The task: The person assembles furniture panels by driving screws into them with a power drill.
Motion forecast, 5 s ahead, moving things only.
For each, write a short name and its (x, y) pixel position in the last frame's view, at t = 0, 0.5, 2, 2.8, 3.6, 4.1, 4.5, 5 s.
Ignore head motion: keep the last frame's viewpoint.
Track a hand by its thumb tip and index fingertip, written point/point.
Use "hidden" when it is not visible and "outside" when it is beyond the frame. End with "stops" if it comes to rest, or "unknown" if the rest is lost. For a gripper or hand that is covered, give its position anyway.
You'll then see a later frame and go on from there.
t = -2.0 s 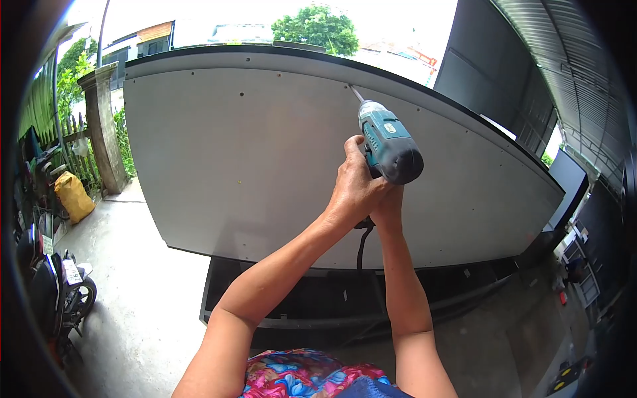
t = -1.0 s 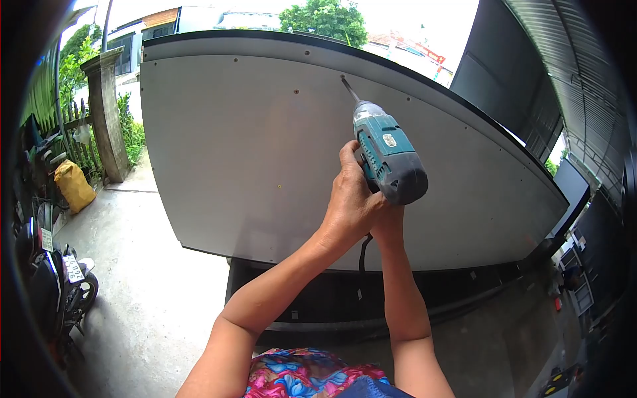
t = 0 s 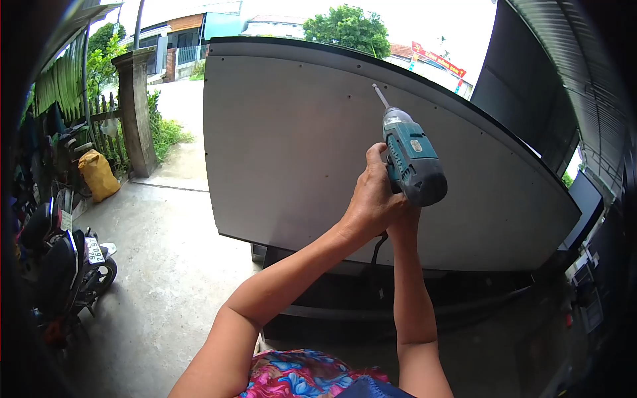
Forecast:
teal cordless power drill: (412, 156) (372, 132) (337, 236) (320, 251) (306, 292) (304, 288) (302, 289) (317, 298)
left hand: (421, 188)/(384, 148) (372, 160)/(347, 128) (334, 259)/(330, 218) (317, 268)/(312, 234) (301, 307)/(302, 279) (300, 298)/(298, 274) (299, 300)/(297, 276) (309, 310)/(310, 286)
right hand: (374, 186)/(388, 169) (334, 158)/(357, 142) unknown

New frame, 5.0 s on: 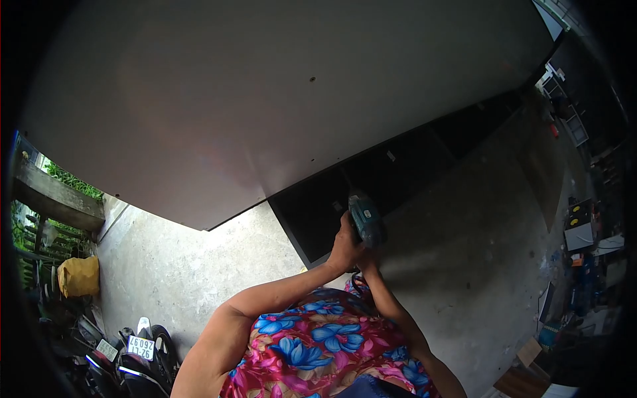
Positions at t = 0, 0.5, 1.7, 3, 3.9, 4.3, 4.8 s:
teal cordless power drill: (365, 218) (367, 195) (426, 163) (430, 137) (351, 3) (334, 18) (80, 45)
left hand: (369, 238)/(349, 210) (379, 212)/(354, 192) (433, 183)/(409, 161) (439, 173)/(382, 102) (374, 71)/outside (350, 108)/(181, 2) unknown
right hand: (346, 239)/(355, 222) (354, 215)/(361, 201) (408, 179)/(415, 173) (381, 158)/(390, 123) (294, 101)/(314, 46) (258, 116)/(277, 53) (110, 144)/(107, 75)

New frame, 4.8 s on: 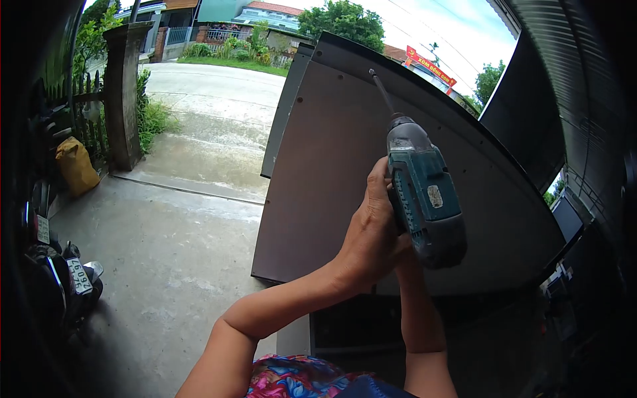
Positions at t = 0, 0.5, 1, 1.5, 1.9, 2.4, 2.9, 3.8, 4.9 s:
teal cordless power drill: (423, 191) (398, 175) (385, 199) (355, 198) (358, 200) (310, 295) (298, 289) (287, 318) (313, 344)
left hand: (421, 228)/(387, 159) (403, 212)/(361, 154) (393, 237)/(353, 174) (365, 226)/(337, 190) (365, 228)/(337, 191) (339, 311)/(326, 293) (322, 308)/(308, 293) (309, 330)/(301, 320) (324, 362)/(316, 345)
right hand: (378, 214)/(394, 190) (354, 211)/(372, 183) (344, 223)/(354, 205) (323, 228)/(330, 217) (325, 230)/(332, 221) (305, 299)/(311, 287) (296, 293)/(297, 285) (282, 325)/(288, 313) (302, 360)/(306, 352)

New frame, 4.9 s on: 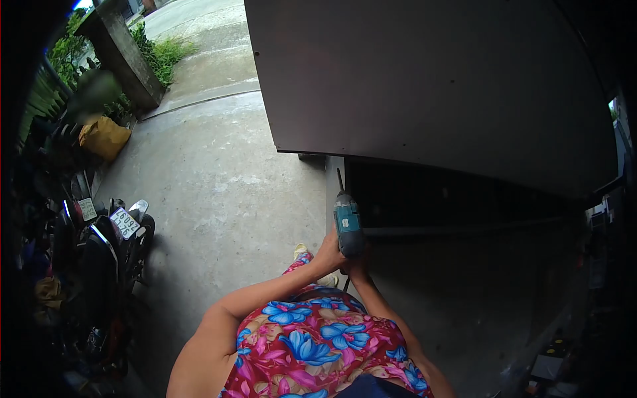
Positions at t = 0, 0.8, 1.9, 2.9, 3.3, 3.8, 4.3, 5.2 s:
teal cordless power drill: (348, 225) (334, 200) (313, 223) (273, 199) stops
left hand: (359, 248)/(351, 225) (329, 217)/(329, 191) (313, 240)/(314, 218) (285, 217)/(284, 204) (284, 216)/(286, 200) (283, 218)/(285, 201) (284, 219)/(284, 213) (287, 212)/(287, 210)
right hand: (336, 245)/(341, 235) (314, 204)/(323, 200) (295, 235)/(304, 228) (269, 204)/(275, 192) (270, 200)/(277, 192) (270, 202)/(277, 196) (268, 211)/(273, 207) (275, 202)/(285, 201)

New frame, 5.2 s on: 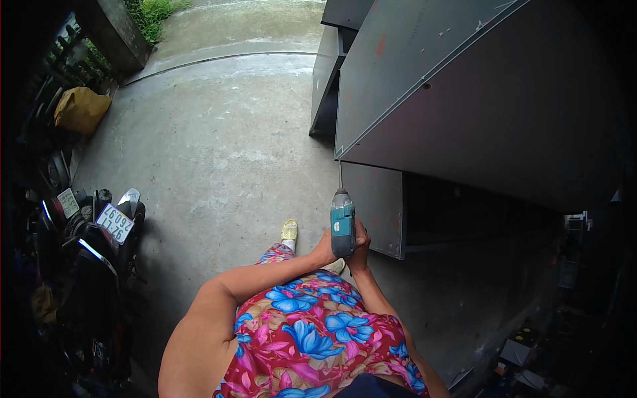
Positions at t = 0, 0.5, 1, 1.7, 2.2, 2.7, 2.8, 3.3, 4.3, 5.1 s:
teal cordless power drill: (342, 224) (342, 222) (344, 232) (360, 254) (369, 273) (359, 282) (355, 283) (342, 276) (347, 269) (344, 265)
left hand: (363, 242)/(353, 233) (362, 240)/(353, 233) (364, 251)/(357, 245) (364, 274)/(364, 269) (385, 294)/(376, 292) (371, 305)/(364, 297) (363, 307)/(358, 299) (350, 299)/(346, 293) (355, 290)/(352, 284) (355, 281)/(354, 282)
right hand: (346, 229)/(347, 220) (343, 227)/(346, 220) (341, 238)/(348, 229) (356, 263)/(364, 256) (369, 291)/(378, 281) (356, 294)/(366, 287) (349, 292)/(361, 288) (338, 285)/(350, 284) (343, 279)/(354, 279) (342, 278)/(352, 279)

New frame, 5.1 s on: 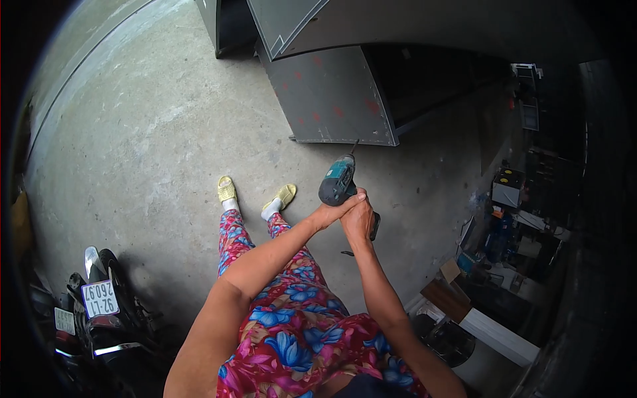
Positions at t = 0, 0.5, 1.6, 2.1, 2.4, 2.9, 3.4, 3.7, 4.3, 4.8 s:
teal cordless power drill: (338, 181) (330, 178) (293, 174) (205, 139) (165, 105) (130, 33) hidden outside outside outside
left hand: (364, 196)/(360, 196) (355, 183)/(364, 185) (320, 167)/(328, 164) (228, 128)/(243, 123) (189, 93)/(207, 91) (180, 20)/(196, 10) unknown
right hand: (343, 197)/(354, 191) (345, 205)/(356, 186) (324, 188)/(324, 168) (244, 147)/(242, 127) (204, 115)/(204, 94) (175, 55)/outside unknown

